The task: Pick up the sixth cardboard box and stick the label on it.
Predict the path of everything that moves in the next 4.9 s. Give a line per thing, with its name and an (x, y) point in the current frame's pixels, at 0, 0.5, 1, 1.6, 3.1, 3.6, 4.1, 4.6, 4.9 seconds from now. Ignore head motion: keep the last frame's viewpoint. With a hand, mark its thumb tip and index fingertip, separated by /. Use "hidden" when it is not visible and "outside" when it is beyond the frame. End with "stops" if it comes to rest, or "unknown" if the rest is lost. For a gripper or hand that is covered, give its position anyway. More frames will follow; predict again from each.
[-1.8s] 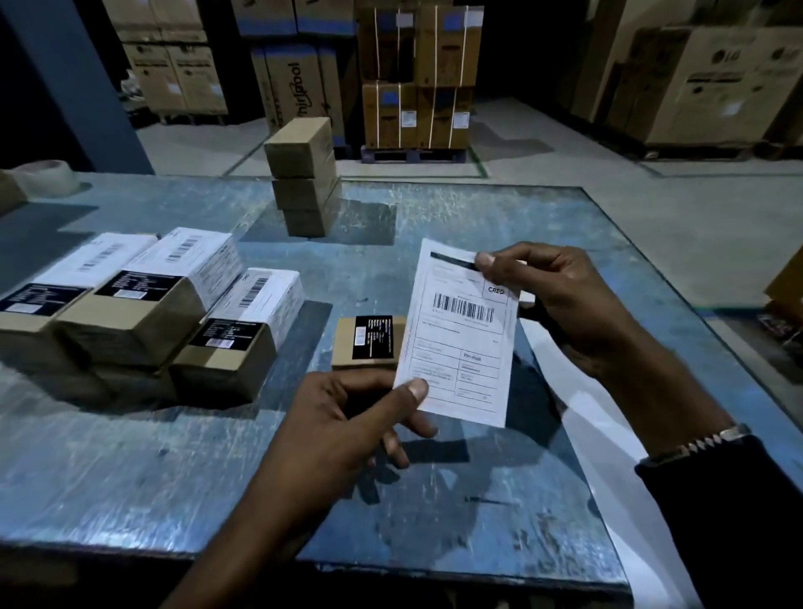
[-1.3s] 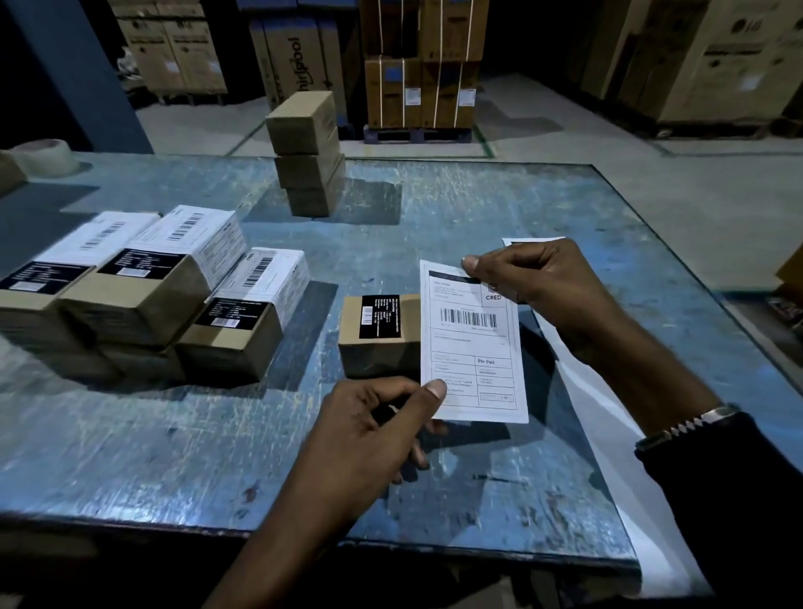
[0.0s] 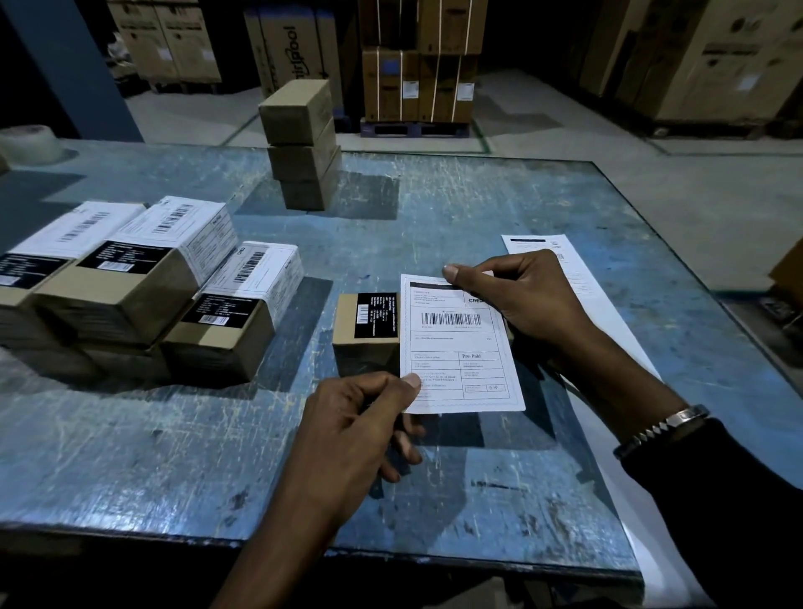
small cardboard box with black sticker: (383, 330) (383, 330) (383, 330) (383, 330) (383, 330) (383, 330) (383, 330) (383, 330) (399, 328)
left hand: (412, 374)/(421, 425) (413, 374)/(424, 420) (416, 371)/(429, 419) (415, 372)/(435, 408) (391, 358)/(406, 429) (449, 304)/(408, 249) (437, 303)/(407, 261) (420, 266)/(410, 268) (391, 340)/(410, 294)
right hand: (454, 269)/(456, 287) (454, 271)/(457, 288) (453, 273)/(453, 289) (451, 272)/(454, 290) (446, 295)/(454, 266) (446, 323)/(458, 256) (463, 303)/(466, 251) (466, 278)/(465, 252) (444, 334)/(455, 251)

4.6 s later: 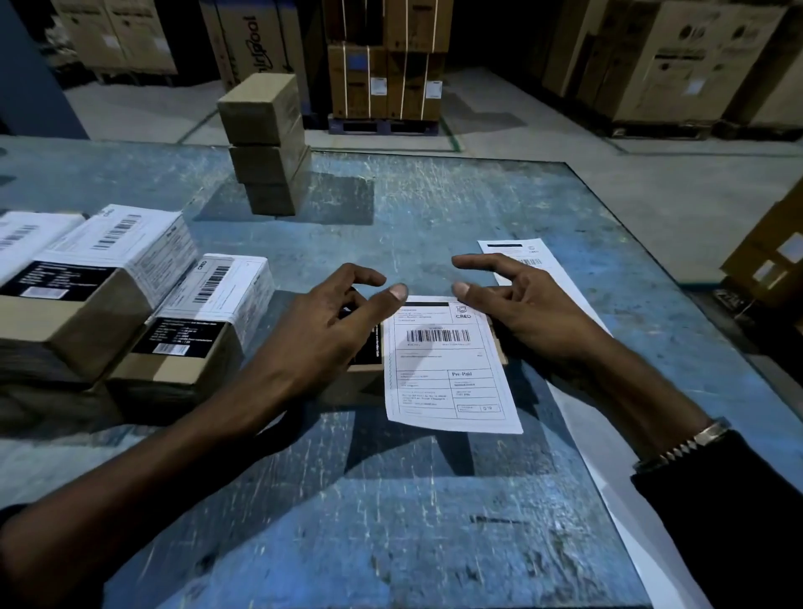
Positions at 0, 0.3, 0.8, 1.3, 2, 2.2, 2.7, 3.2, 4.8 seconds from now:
white barcode shipping label: (445, 363) (455, 367) (453, 376) (454, 379) (457, 367) (462, 362) (432, 364) (449, 358) (466, 314)
small cardboard box with black sticker: (389, 358) (393, 365) (393, 364) (388, 363) (392, 364) (397, 364) (389, 354) (399, 348) (433, 284)
left hand: (407, 282)/(393, 282) (378, 366)/(394, 309) (374, 406)/(395, 289) (377, 403)/(387, 287) (379, 406)/(386, 283) (379, 407)/(386, 279) (389, 383)/(386, 318) (391, 372)/(422, 298) (390, 328)/(390, 236)
right hand: (454, 291)/(451, 262) (435, 355)/(440, 261) (421, 364)/(442, 252) (398, 350)/(439, 244) (407, 302)/(469, 244) (453, 274)/(482, 236) (385, 383)/(379, 295) (431, 322)/(451, 252) (492, 236)/(465, 254)

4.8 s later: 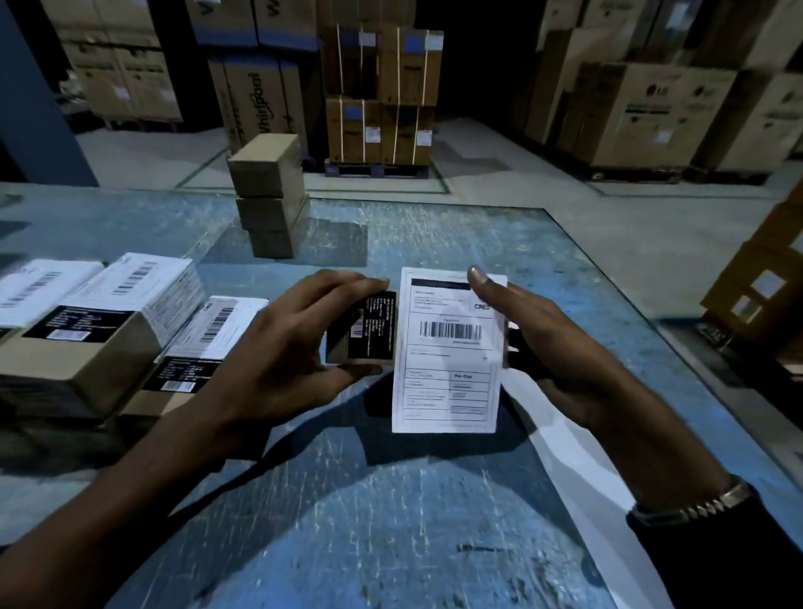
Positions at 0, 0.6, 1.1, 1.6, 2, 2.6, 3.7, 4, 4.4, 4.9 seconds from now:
white barcode shipping label: (449, 352) (449, 323) (436, 336) (420, 347) (414, 349) (408, 348) (393, 324) (406, 333) (413, 325) (425, 329)
small cardboard box with black sticker: (414, 329) (418, 287) (405, 301) (393, 310) (389, 310) (380, 312) (362, 294) (371, 298) (389, 299) (391, 304)
left hand: (381, 365)/(380, 283) (402, 294)/(365, 220) (383, 288)/(356, 267) (358, 285)/(309, 260) (353, 282)/(304, 255) (345, 270)/(291, 248) (377, 281)/(277, 223) (335, 255)/(281, 232) (402, 301)/(307, 245) (373, 275)/(308, 259)
right hand: (469, 283)/(448, 298) (443, 325)/(473, 228) (426, 319)/(472, 201) (469, 296)/(448, 246) (412, 308)/(440, 242) (449, 287)/(433, 244) (471, 281)/(440, 253) (387, 326)/(432, 260) (439, 302)/(452, 253) (405, 304)/(446, 247)

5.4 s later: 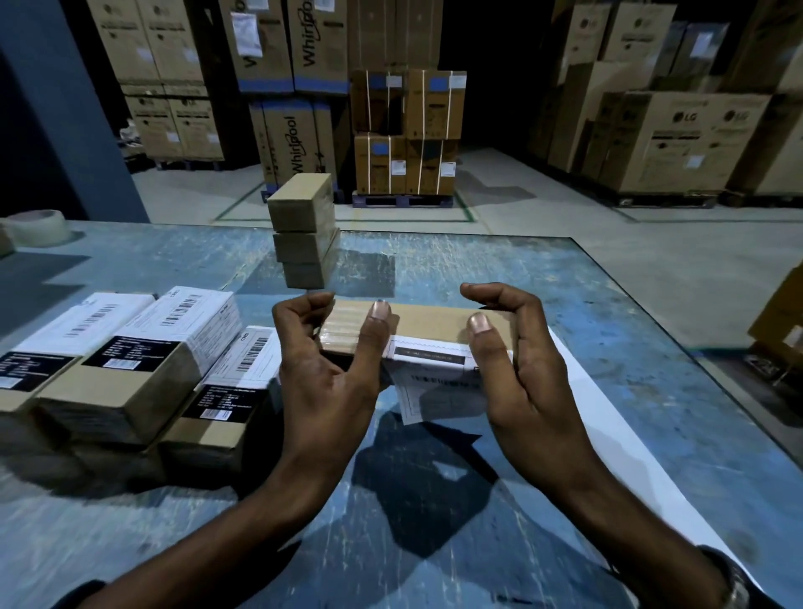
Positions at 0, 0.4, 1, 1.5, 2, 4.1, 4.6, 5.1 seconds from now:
white barcode shipping label: (435, 377) (460, 384) (455, 373) (474, 341) (480, 336) hidden hidden (474, 351)
small cardboard box with black sticker: (418, 340) (428, 345) (425, 337) (433, 316) (436, 324) hidden hidden (436, 383)
left hand: (383, 308)/(336, 299) (369, 297)/(360, 291) (364, 296)/(371, 308) (379, 293)/(373, 271) (386, 304)/(376, 283) unknown
right hand: (481, 323)/(469, 294) (537, 277)/(476, 310) (506, 290)/(469, 303) (517, 307)/(479, 291) (518, 309)/(481, 295) unknown

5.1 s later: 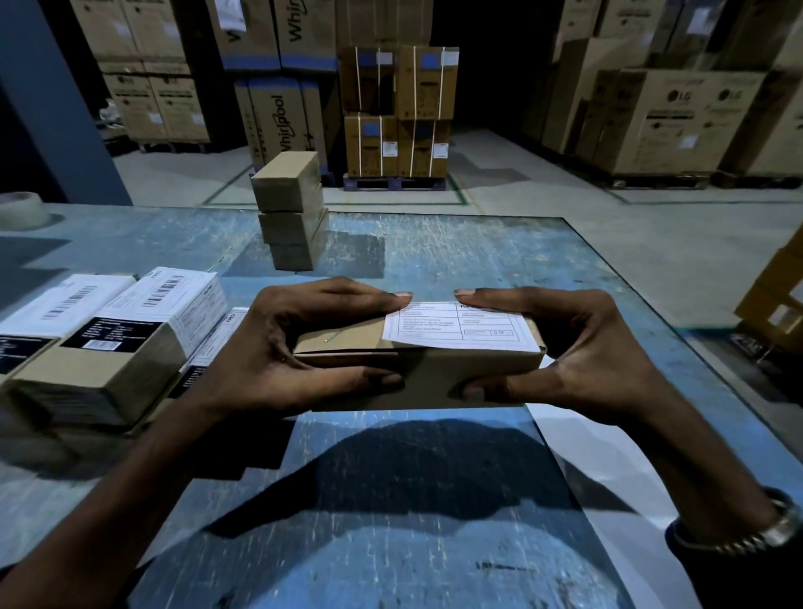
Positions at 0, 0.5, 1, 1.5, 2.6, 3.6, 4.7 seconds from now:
white barcode shipping label: (459, 325) (456, 322) (454, 352) (448, 356) (439, 356) (440, 357) (449, 367)
small cardboard box with black sticker: (422, 358) (423, 356) (426, 377) (422, 376) (419, 373) (419, 373) (426, 381)
left hand: (388, 374)/(398, 299) (402, 373)/(406, 299) (411, 402)/(420, 323) (402, 395)/(413, 336) (397, 392)/(409, 349) (392, 386)/(402, 355) (420, 350)/(428, 336)
right hand: (487, 398)/(470, 301) (483, 384)/(471, 311) (465, 400)/(445, 329) (450, 401)/(434, 319) (447, 336)/(436, 335) (447, 328)/(435, 338) (445, 342)/(430, 350)

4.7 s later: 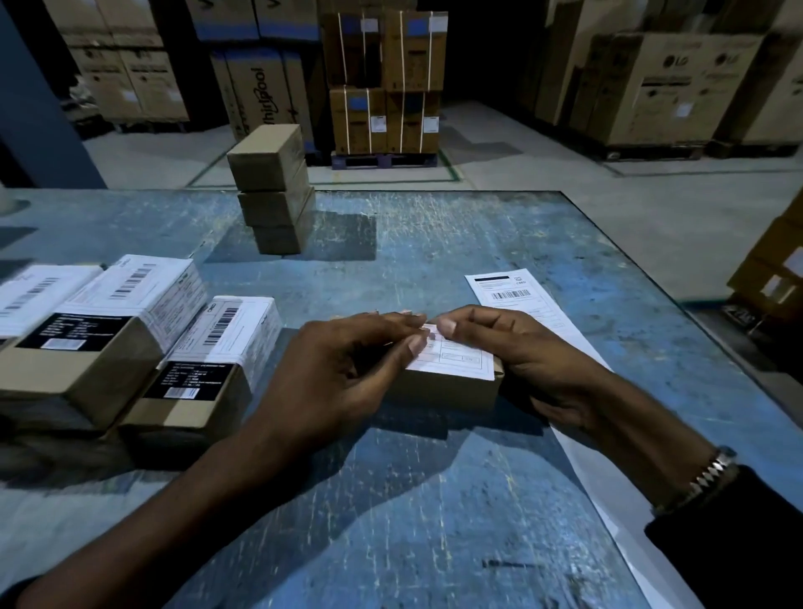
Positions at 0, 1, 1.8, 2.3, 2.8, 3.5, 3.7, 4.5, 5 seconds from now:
white barcode shipping label: (449, 354) (426, 359) (430, 356) (434, 355) (427, 356) stops
small cardboard box with black sticker: (424, 370) (409, 379) stops
left hand: (418, 338)/(425, 322) (405, 369)/(405, 341) (390, 379)/(400, 342) (389, 375)/(401, 340) (369, 382)/(398, 339) (394, 373)/(402, 333) (378, 379)/(393, 301) (395, 384)/(394, 296) (393, 379)/(396, 320)
right hand: (444, 328)/(427, 336) (450, 355)/(439, 336) (465, 383)/(444, 337) (411, 382)/(412, 325) (481, 391)/(437, 330) (489, 379)/(448, 328) (482, 398)/(440, 317) (460, 337)/(430, 319) (456, 319)/(431, 311)

